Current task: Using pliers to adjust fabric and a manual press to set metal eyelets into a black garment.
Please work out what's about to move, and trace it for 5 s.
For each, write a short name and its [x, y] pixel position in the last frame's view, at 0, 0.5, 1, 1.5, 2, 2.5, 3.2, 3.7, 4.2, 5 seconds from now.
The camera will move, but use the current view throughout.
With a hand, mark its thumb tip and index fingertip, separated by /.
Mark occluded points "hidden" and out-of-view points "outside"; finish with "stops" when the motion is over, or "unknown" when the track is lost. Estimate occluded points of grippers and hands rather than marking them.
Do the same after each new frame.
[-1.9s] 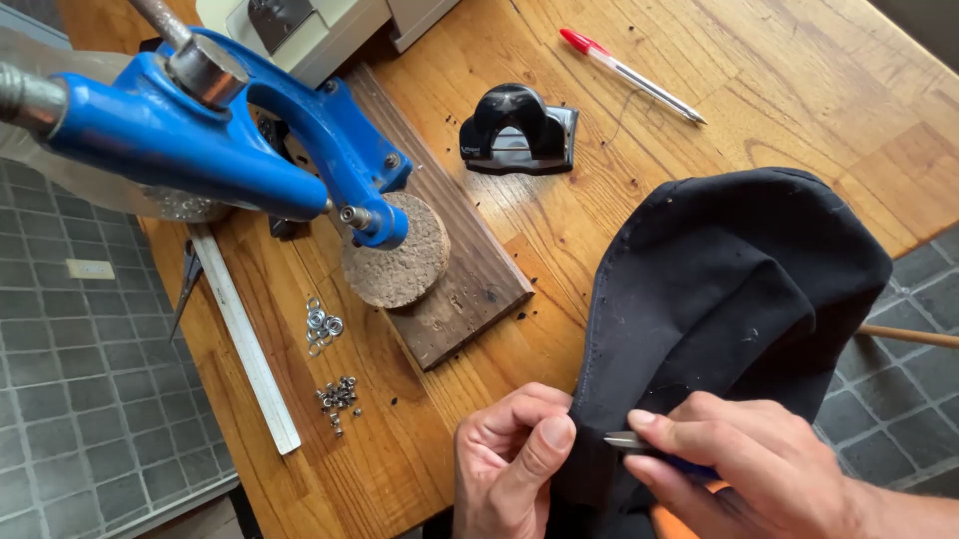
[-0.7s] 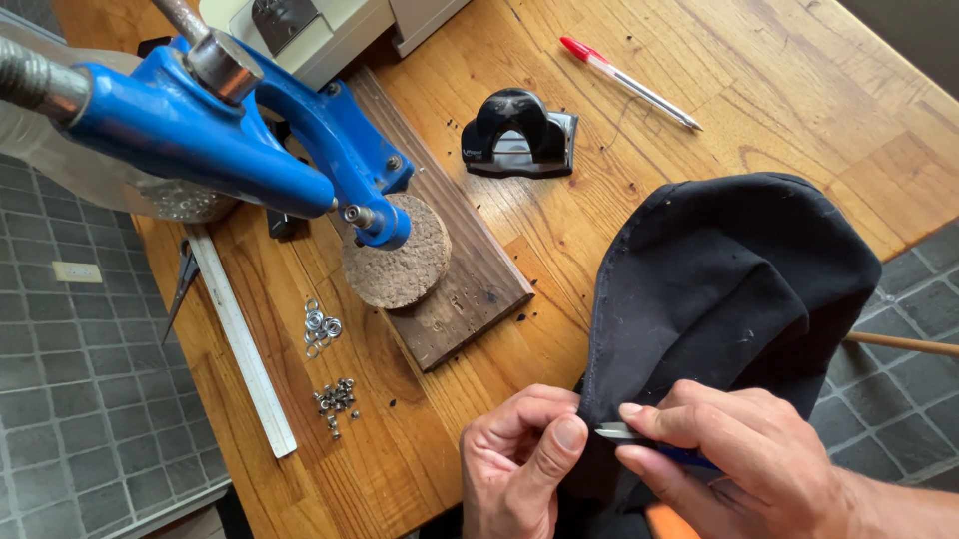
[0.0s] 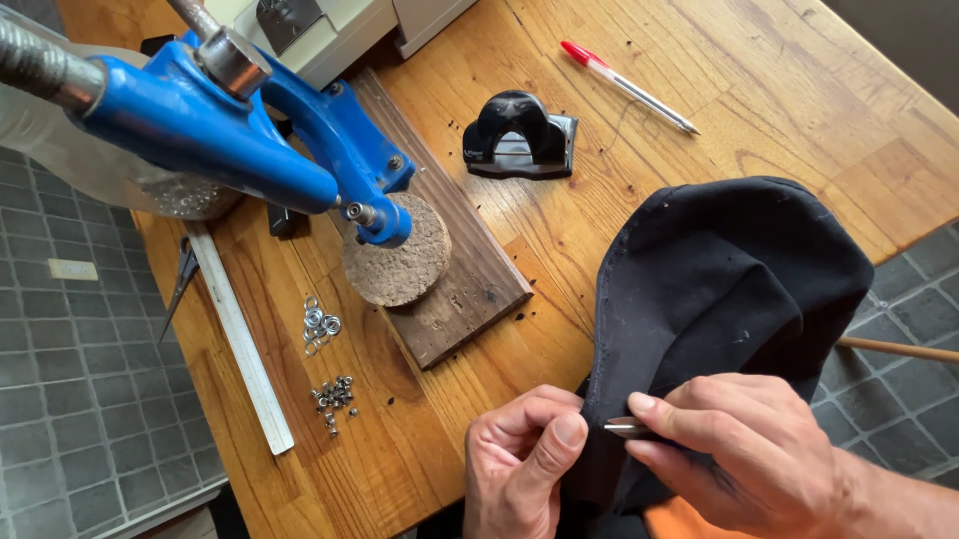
black garment: [712, 314] [710, 314] [709, 314] [710, 315] [713, 315] [714, 314] [680, 357] [666, 348] [707, 323] [707, 323]
blue-handled thread snips: [656, 437] [654, 434] [656, 435] [651, 431] [657, 432] [654, 428] [658, 335] [655, 337] [666, 444] [646, 446]
left hand: [576, 420]/[580, 446] [580, 418]/[583, 444] [574, 418]/[581, 440] [577, 414]/[589, 437] [580, 412]/[593, 434] [585, 411]/[595, 434] [530, 451]/[544, 405] [517, 473]/[529, 461] [584, 438]/[591, 423] [573, 449]/[580, 440]
right hand: [633, 451]/[639, 404] [629, 449]/[633, 403] [634, 448]/[638, 406] [628, 443]/[627, 399] [635, 446]/[634, 401] [634, 438]/[634, 394] [630, 346]/[641, 312] [630, 347]/[642, 312] [641, 460]/[646, 404] [622, 462]/[621, 416]

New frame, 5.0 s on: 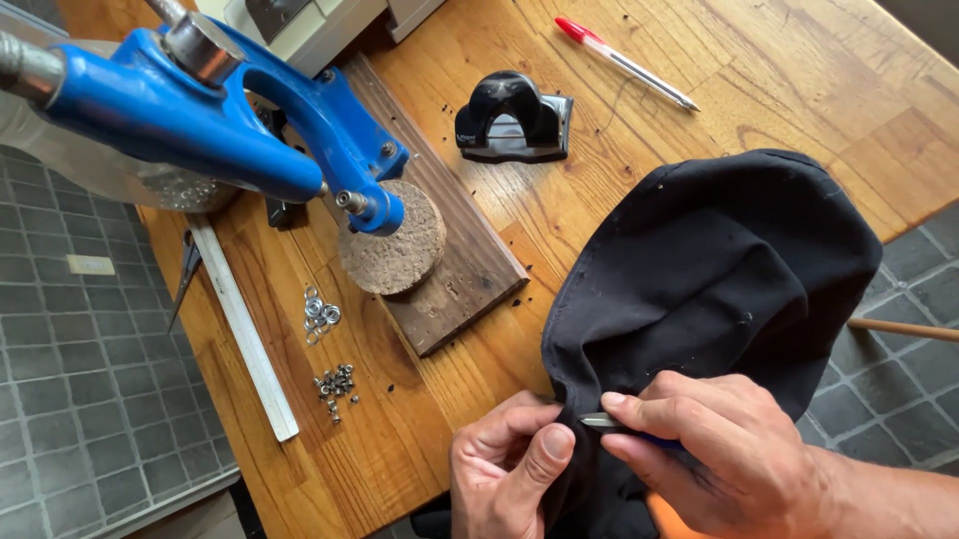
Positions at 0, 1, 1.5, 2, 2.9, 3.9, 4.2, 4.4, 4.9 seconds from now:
black garment: [701, 307] [700, 313] [698, 312] [698, 310] [699, 312] [646, 363] [618, 377] [609, 373] [690, 314]
blue-handled thread snips: [637, 431] [635, 443] [638, 437] [636, 433] [636, 432] [647, 329] [643, 322] [650, 304] [716, 300]
left hand: [564, 434]/[574, 426] [561, 428]/[566, 442] [562, 427]/[572, 440] [566, 424]/[571, 449] [569, 420]/[580, 440] [464, 476]/[475, 413] [447, 473]/[448, 485] [476, 496]/[486, 502] [560, 416]/[569, 421]
right hand: [613, 447]/[612, 401] [610, 457]/[611, 414] [613, 449]/[614, 413] [612, 446]/[617, 403] [613, 444]/[618, 400] [618, 338]/[632, 302] [615, 326]/[629, 293] [621, 308]/[639, 277] [686, 311]/[703, 281]

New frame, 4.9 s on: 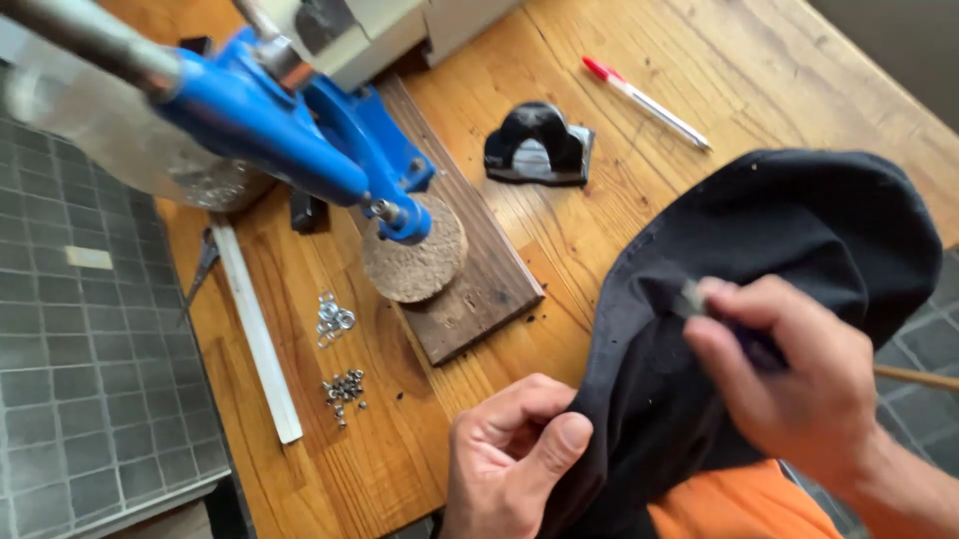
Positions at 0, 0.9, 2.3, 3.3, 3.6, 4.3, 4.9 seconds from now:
black garment: [712, 329] [739, 314] stops
blue-handled thread snips: [730, 322] [643, 440] stops
left hand: [584, 419]/[589, 428] [566, 431]/[580, 427] [571, 428]/[580, 437] [578, 427]/[588, 435] stops
right hand: [700, 331]/[717, 303] [619, 455]/[626, 404] [621, 451]/[628, 404] [622, 447]/[636, 406] stops

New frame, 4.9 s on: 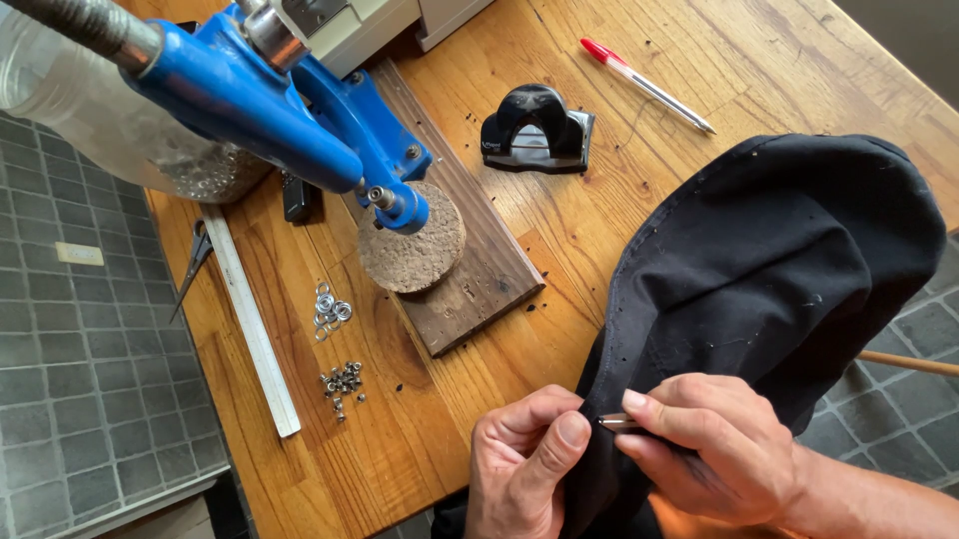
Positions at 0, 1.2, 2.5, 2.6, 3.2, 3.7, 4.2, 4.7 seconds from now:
black garment: [742, 304] [709, 302] [652, 346] [649, 347] [660, 350] [663, 351] stops
blue-handled thread snips: [644, 430] [650, 334] [578, 498] [572, 500] [573, 496] [572, 496] [580, 501] [576, 493]
left hand: [579, 421]/[595, 426] [507, 465]/[526, 405] [508, 496]/[484, 484] [504, 502]/[481, 492] [517, 502]/[495, 497] [519, 503]/[497, 507] [506, 497]/[513, 487] [503, 478]/[515, 494]
right hand: [621, 438]/[632, 401] [626, 341]/[642, 305] [561, 510]/[565, 458] [554, 513]/[560, 461] [558, 504]/[567, 466] stops

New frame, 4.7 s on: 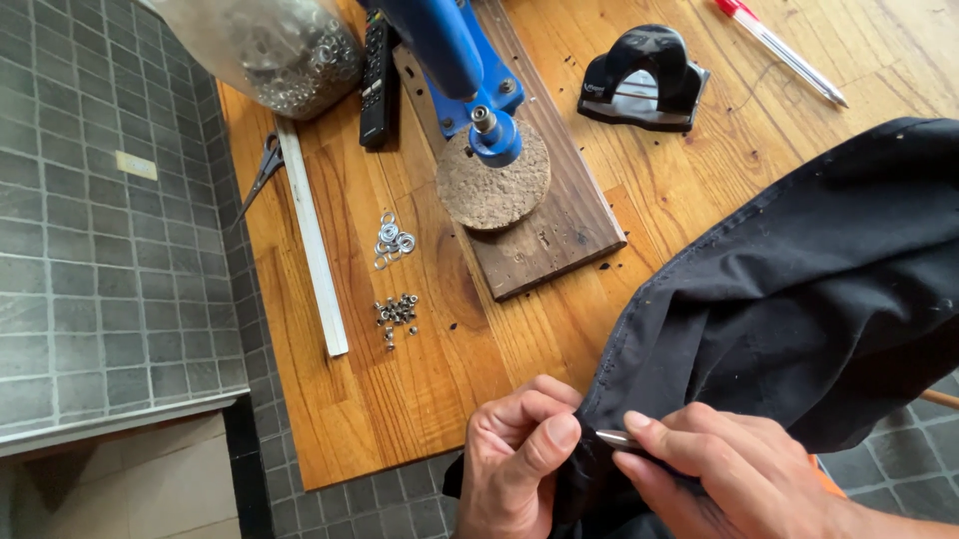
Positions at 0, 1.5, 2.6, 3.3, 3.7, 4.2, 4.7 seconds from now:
black garment: [767, 329] [771, 333] [765, 335] [764, 333] [759, 332] [770, 350] [700, 384]
blue-handled thread snips: [644, 452] [651, 432] [654, 436] [648, 426] [708, 417] outside outside
left hand: [570, 425]/[576, 443] [576, 397]/[563, 436] [584, 405]/[568, 445] [585, 400]/[572, 439] [579, 396]/[574, 422] [489, 433]/[494, 439] [391, 417]/[415, 428]
right hand: [617, 456]/[636, 418] [621, 443]/[639, 412] [623, 440]/[640, 418] [620, 435]/[635, 404] [676, 428]/[679, 396] outside [824, 263]/[858, 195]

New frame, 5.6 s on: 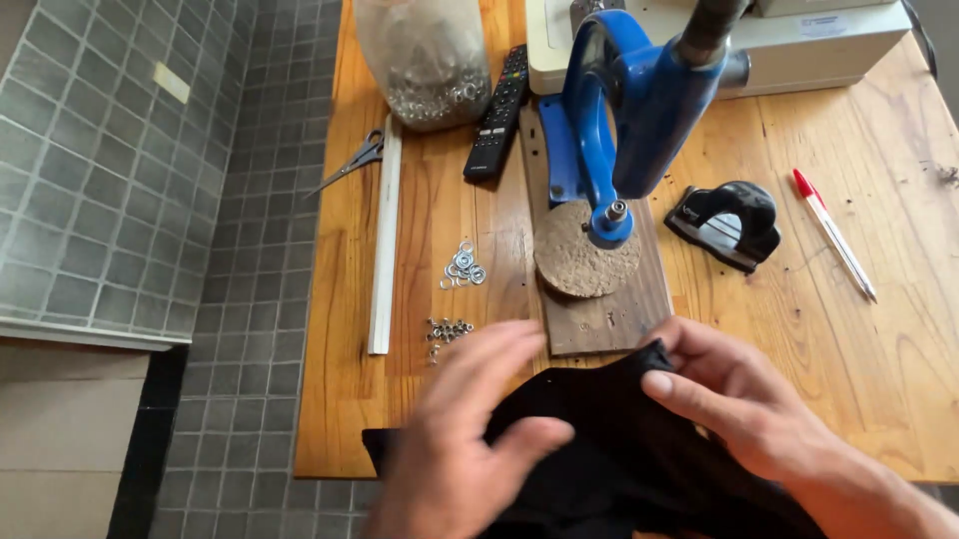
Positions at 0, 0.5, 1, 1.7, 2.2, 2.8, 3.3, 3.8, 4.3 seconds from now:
black garment: [614, 457] [612, 468] [495, 428] [481, 422] [484, 414] [623, 437] [628, 430] [623, 422] [637, 366]
left hand: [558, 434]/[540, 337] [605, 457]/[606, 449] [603, 492]/[610, 488] [605, 478]/[611, 474] [601, 469]/[606, 468] [610, 426]/[606, 423] [612, 409]/[605, 411] [593, 370]/[596, 372] [632, 232]/[623, 233]
right hand: [652, 379]/[655, 383] [631, 353]/[606, 378] [463, 341]/[466, 324] [461, 336]/[465, 329] [453, 322]/[477, 324] [635, 212]/[646, 165] [623, 212]/[635, 176] [665, 228]/[659, 217] [658, 229]/[656, 245]

